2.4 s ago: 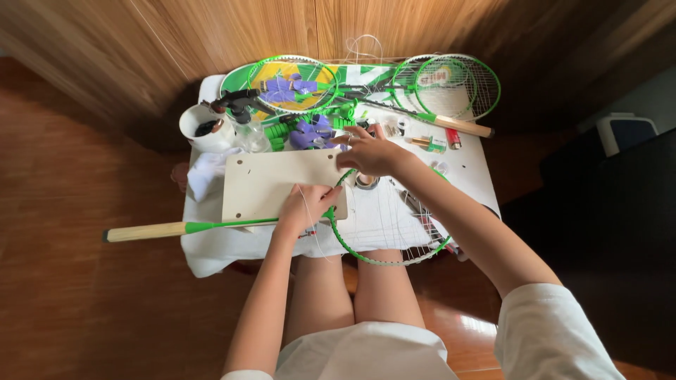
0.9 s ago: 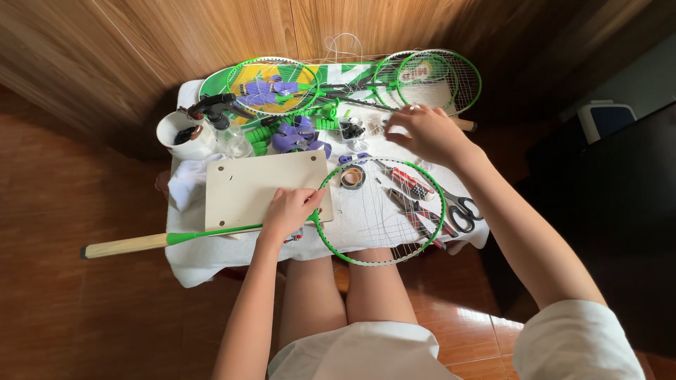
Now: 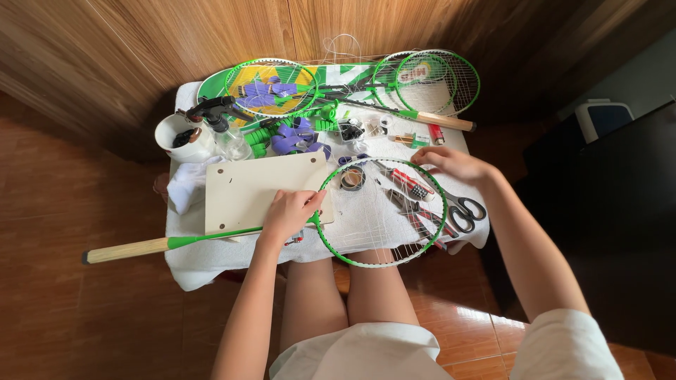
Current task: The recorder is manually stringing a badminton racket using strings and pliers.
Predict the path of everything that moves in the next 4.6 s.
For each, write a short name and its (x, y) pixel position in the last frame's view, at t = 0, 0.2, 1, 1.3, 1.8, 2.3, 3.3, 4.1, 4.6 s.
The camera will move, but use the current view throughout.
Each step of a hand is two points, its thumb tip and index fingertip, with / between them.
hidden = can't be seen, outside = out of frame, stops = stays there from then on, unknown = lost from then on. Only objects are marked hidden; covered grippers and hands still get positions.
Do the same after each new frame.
white racket string piece: hidden hidden hidden (438, 240) (437, 240) (442, 241) (439, 235) (620, 250) (287, 327)
right hand: (418, 163)/(412, 163) (440, 151)/(436, 150) (439, 235)/(443, 230) (441, 247)/(433, 246) (438, 240)/(435, 245) (462, 243)/(452, 243) (436, 241)/(438, 246) outside/(661, 334) (302, 320)/(301, 321)

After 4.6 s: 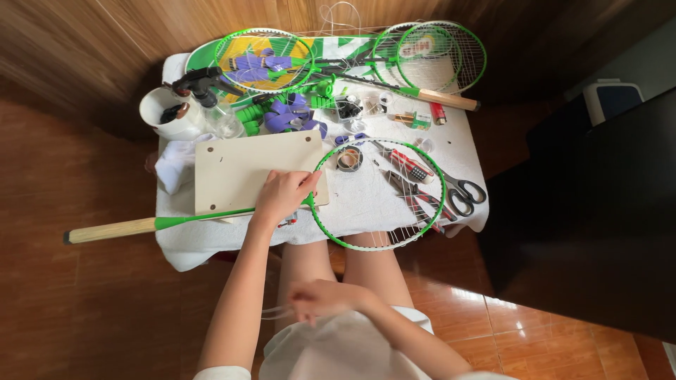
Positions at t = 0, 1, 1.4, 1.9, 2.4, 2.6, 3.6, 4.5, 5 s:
white racket string piece: hidden hidden (410, 142) (425, 124) (483, 134) (519, 141) (596, 119) (473, 119) (504, 174)
right hand: (296, 305)/(296, 305) (416, 140)/(410, 135) (410, 141)/(409, 140) (436, 102)/(432, 109) unknown

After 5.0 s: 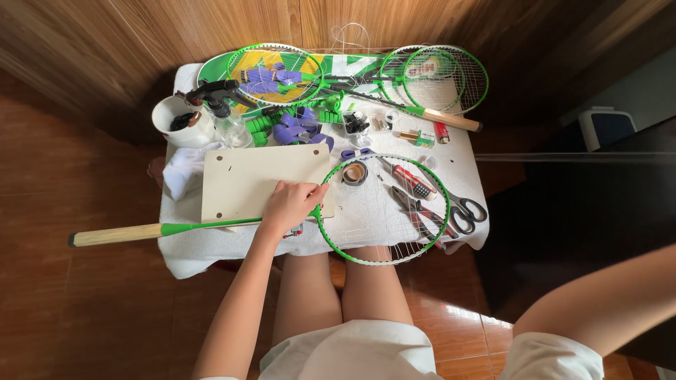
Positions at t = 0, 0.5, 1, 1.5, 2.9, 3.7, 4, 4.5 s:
white racket string piece: (505, 193) (553, 281) (268, 300) hidden hidden hidden hidden hidden
left hand: (326, 188)/(316, 204) (326, 187)/(318, 205) (323, 188)/(314, 205) (323, 188)/(314, 206) (324, 189)/(314, 203) (323, 187)/(312, 201) (323, 187)/(312, 202) (311, 192)/(308, 187)

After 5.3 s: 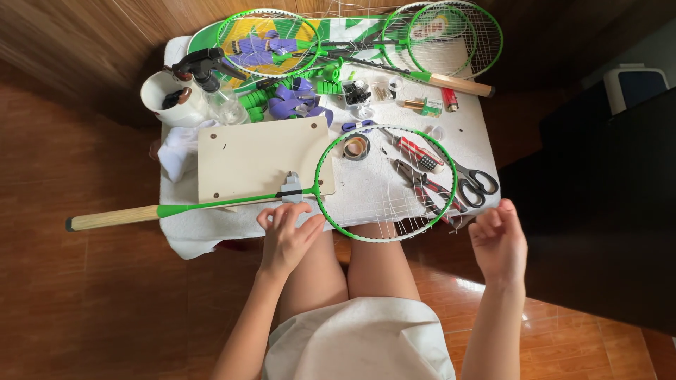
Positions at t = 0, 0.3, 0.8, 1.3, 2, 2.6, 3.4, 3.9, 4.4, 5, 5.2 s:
white racket string piece: (312, 216) (314, 222) (203, 283) hidden hidden hidden hidden hidden hidden hidden hidden
white racket string piece: hidden hidden hidden (450, 208) (514, 214) (456, 249) (448, 223) (469, 218) (566, 244) (478, 272) (471, 272)
left hand: (319, 223)/(321, 219) (313, 219)/(312, 223) (96, 330)/(84, 330) (163, 253)/(141, 246) (318, 186)/(310, 178) (318, 195)/(311, 178) (334, 235)/(330, 235) (331, 234)/(328, 233) (331, 233)/(327, 234) (441, 336)/(423, 245) (450, 324)/(458, 274)
right hand: (501, 207)/(506, 209) (457, 207)/(460, 194) (482, 206)/(479, 198) (454, 205)/(447, 214) (582, 230)/(579, 236) (587, 245)/(590, 236) (465, 223)/(457, 213) (493, 205)/(489, 217) outside/(659, 288) (433, 316)/(424, 316) (481, 342)/(471, 345)

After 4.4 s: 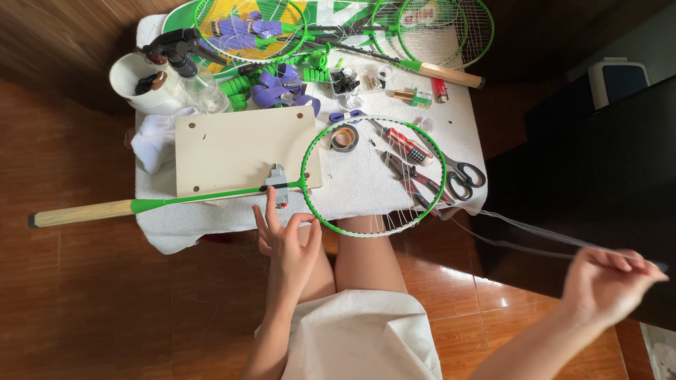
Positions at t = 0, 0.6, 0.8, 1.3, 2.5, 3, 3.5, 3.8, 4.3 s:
white racket string piece: (549, 234) (467, 265) (460, 265) (426, 275) hidden hidden hidden hidden hidden
left hand: (318, 226)/(314, 226) (429, 329)/(412, 239) (437, 316)/(447, 266) (338, 283)/(345, 278) (257, 253)/(262, 256) (307, 154)/(307, 137) (312, 148)/(315, 136) stops
right hand: (660, 275)/(636, 276) (422, 310)/(413, 309) (470, 337)/(459, 339) (559, 317)/(551, 323) (448, 262)/(433, 250) (417, 116)/(410, 109) (399, 116)/(398, 117) (394, 116)/(394, 116) (394, 116)/(400, 117)

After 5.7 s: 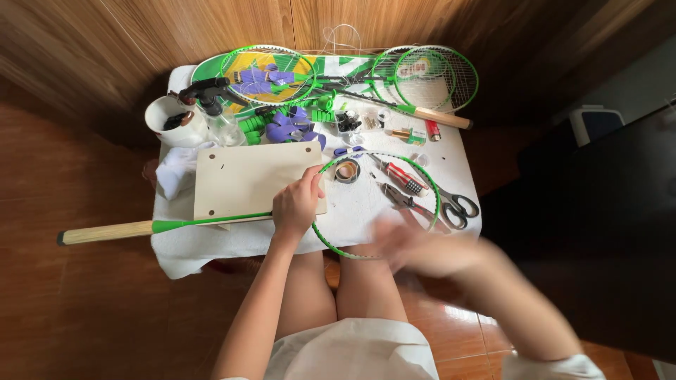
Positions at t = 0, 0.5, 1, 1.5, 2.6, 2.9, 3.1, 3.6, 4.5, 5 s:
white racket string piece: (396, 237) (218, 295) hidden hidden hidden hidden hidden hidden hidden hidden
white racket string piece: hidden hidden hidden (398, 253) (508, 146) hidden hidden hidden hidden hidden
white racket string piece: hidden hidden hidden hidden hidden hidden (378, 178) (379, 179) (399, 280) (367, 292)
right hand: (392, 261)/(371, 237) (253, 278)/(252, 274) (372, 277)/(366, 275) (402, 258)/(396, 263) (511, 169)/(512, 170) (387, 147)/(387, 143) (379, 150)/(382, 150) (387, 148)/(385, 149) (405, 279)/(400, 281) (379, 263)/(375, 272)

